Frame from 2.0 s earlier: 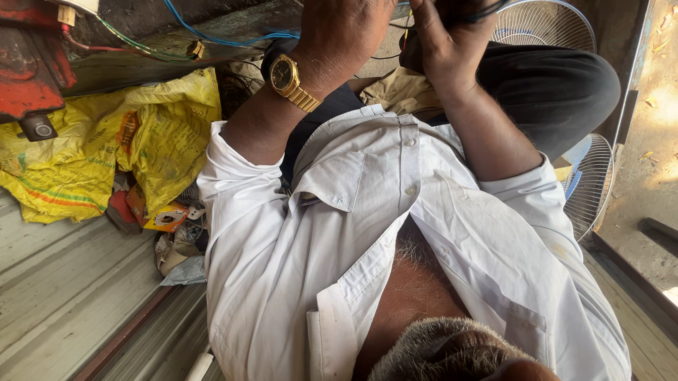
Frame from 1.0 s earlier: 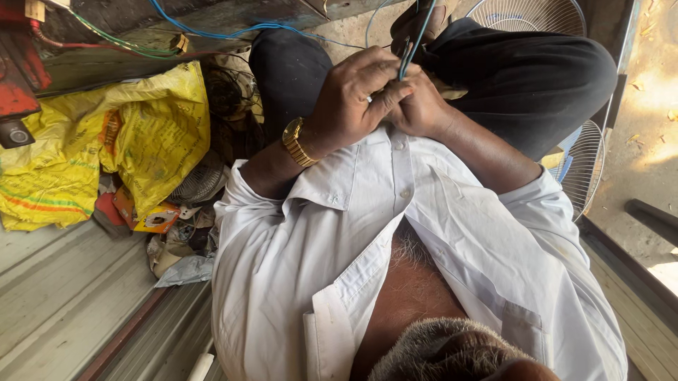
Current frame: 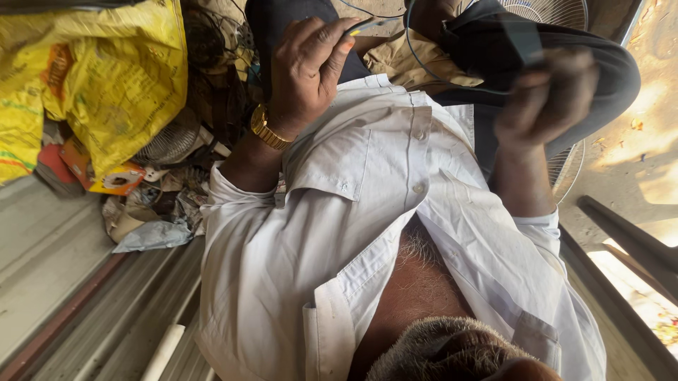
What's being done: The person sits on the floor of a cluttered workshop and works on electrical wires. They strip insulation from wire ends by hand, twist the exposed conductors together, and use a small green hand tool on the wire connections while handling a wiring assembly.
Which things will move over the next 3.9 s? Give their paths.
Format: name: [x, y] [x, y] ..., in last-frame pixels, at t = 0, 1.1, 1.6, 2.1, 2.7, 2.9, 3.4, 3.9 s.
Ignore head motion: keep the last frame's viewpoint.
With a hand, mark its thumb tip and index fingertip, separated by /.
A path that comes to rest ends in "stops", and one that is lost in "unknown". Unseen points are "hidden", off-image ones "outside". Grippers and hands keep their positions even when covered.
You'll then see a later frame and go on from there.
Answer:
thick teal test probe with lead: [522, 38] [450, 34] [442, 37] [466, 35] [429, 50] [427, 46] hidden hidden
thin blue test lead with yellow tape: [359, 26] hidden hidden hidden [381, 32] [380, 31] [418, 23] hidden
right hand: [543, 68]/[552, 51] [458, 56]/[468, 56] [454, 59]/[464, 55] [474, 60]/[483, 58] [441, 67]/[453, 63] [440, 64]/[451, 61] [501, 37]/[499, 46] [491, 32]/[488, 52]

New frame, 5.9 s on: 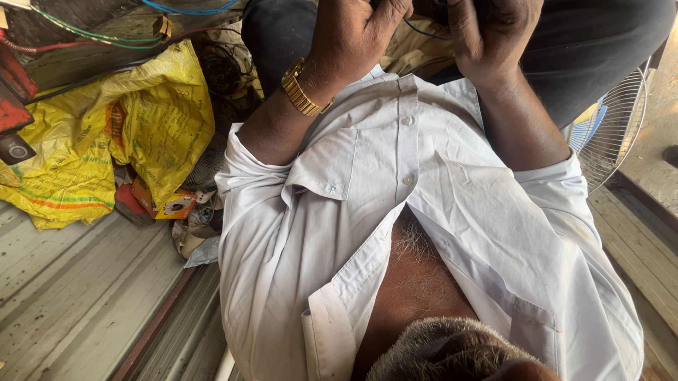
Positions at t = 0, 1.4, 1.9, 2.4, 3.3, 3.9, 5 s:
left hand: outside/[403, 13] outside/[404, 12] outside/[403, 17] outside/[406, 14] outside stops
right hand: outside/[461, 7] outside/[481, 3] outside/[473, 2] unknown

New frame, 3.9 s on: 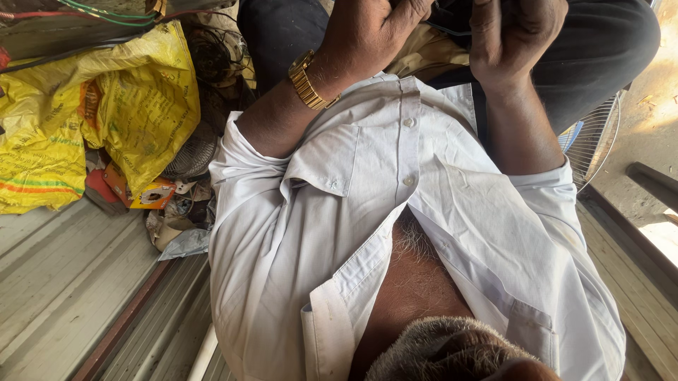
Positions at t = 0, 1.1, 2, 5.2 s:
left hand: outside/[425, 12] [426, 0]/[430, 11] [426, 2]/[427, 16] [352, 24]/[363, 32]
right hand: outside/[492, 9] [478, 5]/[480, 7] outside/[477, 10] unknown

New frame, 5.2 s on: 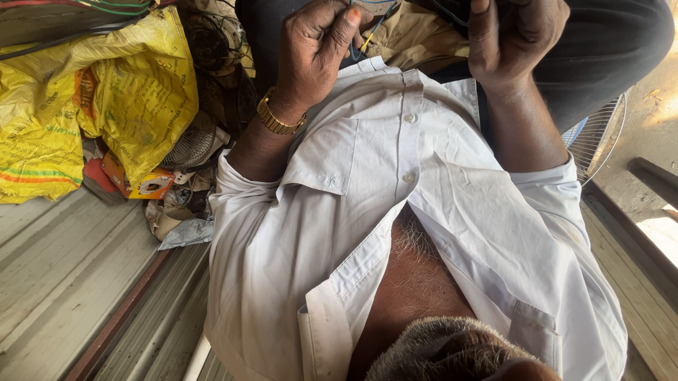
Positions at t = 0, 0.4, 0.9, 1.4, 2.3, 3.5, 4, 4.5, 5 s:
thick teal test probe with lead: hidden [493, 0] [470, 21] [474, 14] outside hidden outside outside outside
thin blue test lead with yellow tape: [353, 13] [327, 26] [340, 43] [351, 46] [362, 30] hidden outside outside outside
left hand: [353, 15]/[366, 22] [332, 40]/[347, 39] [345, 59]/[355, 58] [357, 65]/[364, 62] [363, 50]/[371, 51] [381, 1]/[390, 10] outside/[373, 4] [362, 3]/[373, 8] outside/[410, 2]

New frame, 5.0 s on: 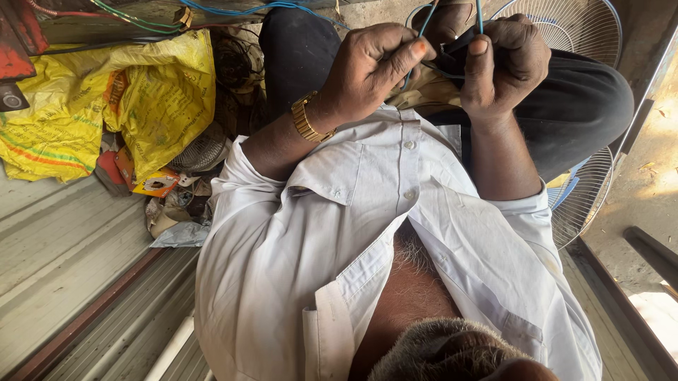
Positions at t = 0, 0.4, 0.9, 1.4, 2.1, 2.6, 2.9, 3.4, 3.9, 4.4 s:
thick teal test probe with lead: [479, 17] [458, 24] [461, 21] [443, 24] [447, 22] [444, 21] [464, 10] [448, 15] outside hidden
thin blue test lead with yellow tape: [427, 20] [413, 21] [410, 21] [411, 21] [411, 22] [423, 23] [426, 36] [371, 33] [363, 23] [361, 25]
left hand: [419, 48]/[425, 58] [411, 43]/[421, 52] [408, 43]/[418, 53] [408, 43]/[419, 53] [408, 46]/[419, 53] [417, 51]/[425, 60] [420, 60]/[423, 72] [375, 52]/[386, 62] [368, 43]/[378, 55] [364, 45]/[375, 58]
right hand: [481, 39]/[487, 47] [459, 42]/[467, 48] [458, 35]/[467, 43] [450, 44]/[460, 53] [451, 39]/[462, 45] [450, 38]/[461, 45] [466, 31]/[479, 40] [456, 39]/[472, 44] outside/[501, 7] outside

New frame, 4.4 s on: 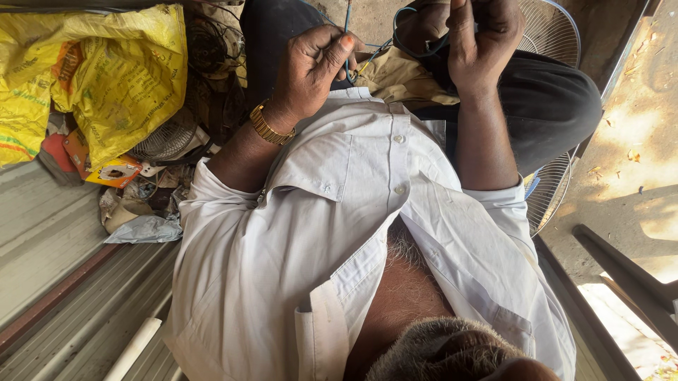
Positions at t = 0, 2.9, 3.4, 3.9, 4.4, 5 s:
thin blue test lead with yellow tape: [347, 18] [523, 118] [523, 118] hidden hidden hidden
right hand: outside/[461, 5] [624, 91]/[665, 74] [522, 9]/outside [448, 44]/[472, 7] [412, 63]/[428, 38] [480, 21]/outside

